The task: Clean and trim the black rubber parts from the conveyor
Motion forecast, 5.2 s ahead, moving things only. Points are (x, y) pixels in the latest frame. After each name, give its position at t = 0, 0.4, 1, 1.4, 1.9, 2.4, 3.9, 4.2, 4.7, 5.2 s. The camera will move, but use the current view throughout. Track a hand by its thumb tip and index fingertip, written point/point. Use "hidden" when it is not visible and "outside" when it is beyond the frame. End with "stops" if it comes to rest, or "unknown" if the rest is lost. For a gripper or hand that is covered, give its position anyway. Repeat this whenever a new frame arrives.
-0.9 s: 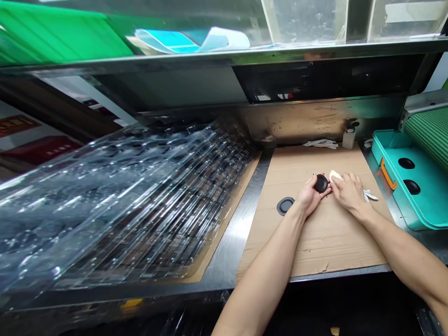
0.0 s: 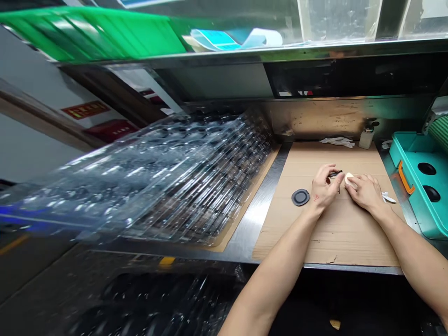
black round rubber part: (333, 175) (296, 195) (299, 201) (286, 204) stops
black round rubber part: hidden hidden outside outside outside (431, 151) (340, 179) (335, 178) (339, 177) (339, 183)
cream half-round sponge: (349, 178) (357, 182) (368, 186) (366, 193) hidden hidden (338, 177) (349, 169) (339, 180) (355, 167)
left hand: (340, 173)/(336, 170) (294, 182)/(289, 186) (304, 203)/(305, 193) (310, 200)/(312, 183) outside (434, 140)/(420, 131) (333, 172)/(342, 173) (329, 171)/(338, 171) (334, 171)/(344, 172) (333, 173)/(342, 172)
right hand: (347, 185)/(347, 182) (346, 186)/(347, 184) (343, 188)/(344, 185) (332, 196)/(334, 193) (331, 195)/(332, 194) (333, 195)/(335, 192) (337, 185)/(335, 178) (344, 180)/(349, 166) (342, 184)/(339, 182) (346, 177)/(348, 171)

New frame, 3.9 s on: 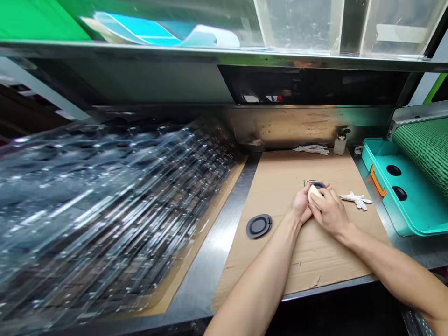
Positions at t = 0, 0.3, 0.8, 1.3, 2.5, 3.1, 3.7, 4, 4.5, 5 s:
black round rubber part: (318, 188) (313, 188) (318, 186) (317, 192) (310, 185) (314, 190) (326, 201) (327, 202) (325, 200) (324, 200)
cream half-round sponge: (314, 193) (326, 183) (317, 196) (328, 178) (334, 182) stops
white cloth-wrapped trimming tool: (358, 200) (358, 200) (358, 200) (358, 200) (352, 195) (335, 188) (333, 195) (334, 196) (333, 193) (334, 192)
left hand: (310, 181)/(320, 181) (307, 180)/(315, 179) (312, 180)/(322, 180) (310, 181)/(320, 180) (302, 180)/(311, 172) (306, 180)/(324, 186) (323, 179)/(332, 203) (326, 180)/(332, 206) (321, 178)/(332, 201) (320, 179)/(331, 201)
right hand: (316, 194)/(313, 187) (322, 189)/(326, 173) (321, 194)/(317, 191) (324, 185)/(326, 178) (348, 197)/(350, 191) (329, 186)/(331, 192) (331, 193)/(333, 199) (331, 194)/(333, 198) (330, 190)/(330, 195) (329, 191)/(327, 196)

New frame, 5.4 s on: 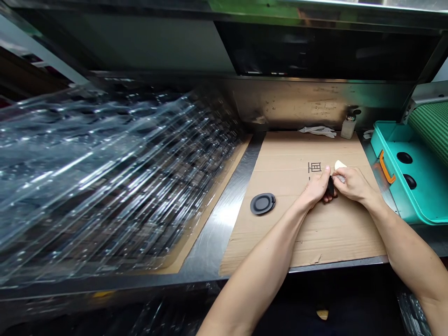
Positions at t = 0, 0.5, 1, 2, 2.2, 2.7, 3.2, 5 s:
black round rubber part: (330, 187) (329, 186) (314, 175) (319, 173) (318, 171) (324, 171) (316, 180) (287, 154)
white cloth-wrapped trimming tool: (339, 178) (338, 180) (349, 183) (374, 195) stops
left hand: (330, 163)/(336, 192) (329, 164)/(336, 191) (308, 167)/(328, 174) (311, 165)/(322, 164) (317, 164)/(319, 159) (339, 177)/(313, 146) (327, 182)/(320, 169) outside
right hand: (335, 178)/(333, 184) (335, 178)/(332, 182) (339, 174)/(343, 184) (339, 168)/(338, 166) (342, 171)/(341, 170) (339, 174)/(340, 168) (338, 175)/(339, 169) (328, 184)/(324, 179)

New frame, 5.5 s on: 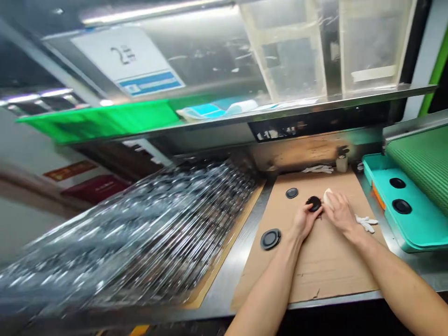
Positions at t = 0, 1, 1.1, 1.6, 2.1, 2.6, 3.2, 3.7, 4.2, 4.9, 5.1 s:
black round rubber part: (314, 203) (316, 209) (318, 205) (318, 203) (322, 204) (321, 206) (303, 202) (310, 205) (323, 216) stops
cream half-round sponge: (328, 197) (315, 204) (318, 198) (325, 199) (322, 198) (323, 201) stops
white cloth-wrapped trimming tool: (366, 223) (366, 223) (366, 223) (366, 223) (366, 223) (366, 223) (365, 224) (330, 215) (332, 210) stops
left hand: (314, 206)/(313, 200) (318, 199)/(322, 197) (317, 199)/(322, 197) (313, 197)/(319, 195) (317, 198)/(323, 195) (316, 199)/(322, 197) (294, 196)/(308, 194) (302, 195)/(318, 200) (319, 195)/(331, 217) (322, 195)/(333, 218) (323, 195)/(333, 217)
right hand: (325, 206)/(324, 196) (320, 207)/(319, 198) (321, 207)/(320, 198) (326, 204)/(329, 191) (323, 204)/(324, 195) (325, 206)/(324, 198) (346, 214)/(352, 209) (326, 206)/(329, 208) (329, 208)/(329, 212) (330, 208)/(332, 215) (329, 208)/(333, 215)

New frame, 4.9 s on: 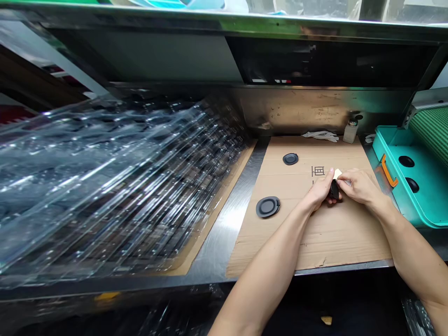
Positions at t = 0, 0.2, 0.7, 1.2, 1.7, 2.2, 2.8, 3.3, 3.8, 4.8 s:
black round rubber part: (334, 189) (334, 189) (331, 185) (333, 187) (333, 188) (333, 186) (330, 185) (332, 188) (331, 186) (325, 181)
white cloth-wrapped trimming tool: (346, 183) (345, 183) (356, 133) (353, 112) (352, 115) (348, 139) (331, 176) (335, 180) (333, 179) (346, 172)
left hand: (334, 165)/(342, 191) (335, 166)/(342, 190) (327, 163)/(340, 181) (330, 163)/(342, 182) (331, 164)/(342, 182) (329, 162)/(342, 180) (326, 161)/(339, 184) (332, 165)/(340, 190) (331, 163)/(340, 189) (322, 170)/(339, 181)
right hand: (340, 180)/(340, 188) (339, 180)/(341, 188) (354, 137)/(352, 139) (359, 120)/(359, 121) (359, 121)/(358, 122) (351, 126)/(353, 132) (335, 176)/(334, 181) (338, 178)/(336, 185) (336, 180)/(337, 186) (342, 171)/(339, 174)

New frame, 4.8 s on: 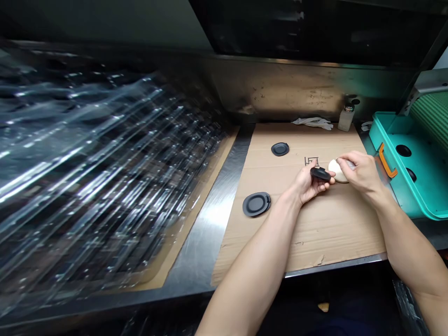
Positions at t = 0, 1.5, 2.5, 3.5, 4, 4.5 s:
black round rubber part: (321, 174) (310, 173) (316, 172) (313, 169) (248, 200) (300, 193)
cream half-round sponge: (337, 171) (317, 168) (334, 158) (341, 164) (332, 168) (307, 183)
white cloth-wrapped trimming tool: (349, 165) (370, 205) stops
left hand: (317, 162)/(336, 174) (305, 155)/(316, 151) (311, 160)/(316, 159) (310, 156)/(316, 159) (237, 184)/(253, 186) (288, 182)/(299, 176)
right hand: (339, 163)/(336, 166) (319, 177)/(315, 168) (338, 166)/(331, 164) (339, 171)/(338, 171) (328, 174)/(329, 164) (306, 186)/(302, 179)

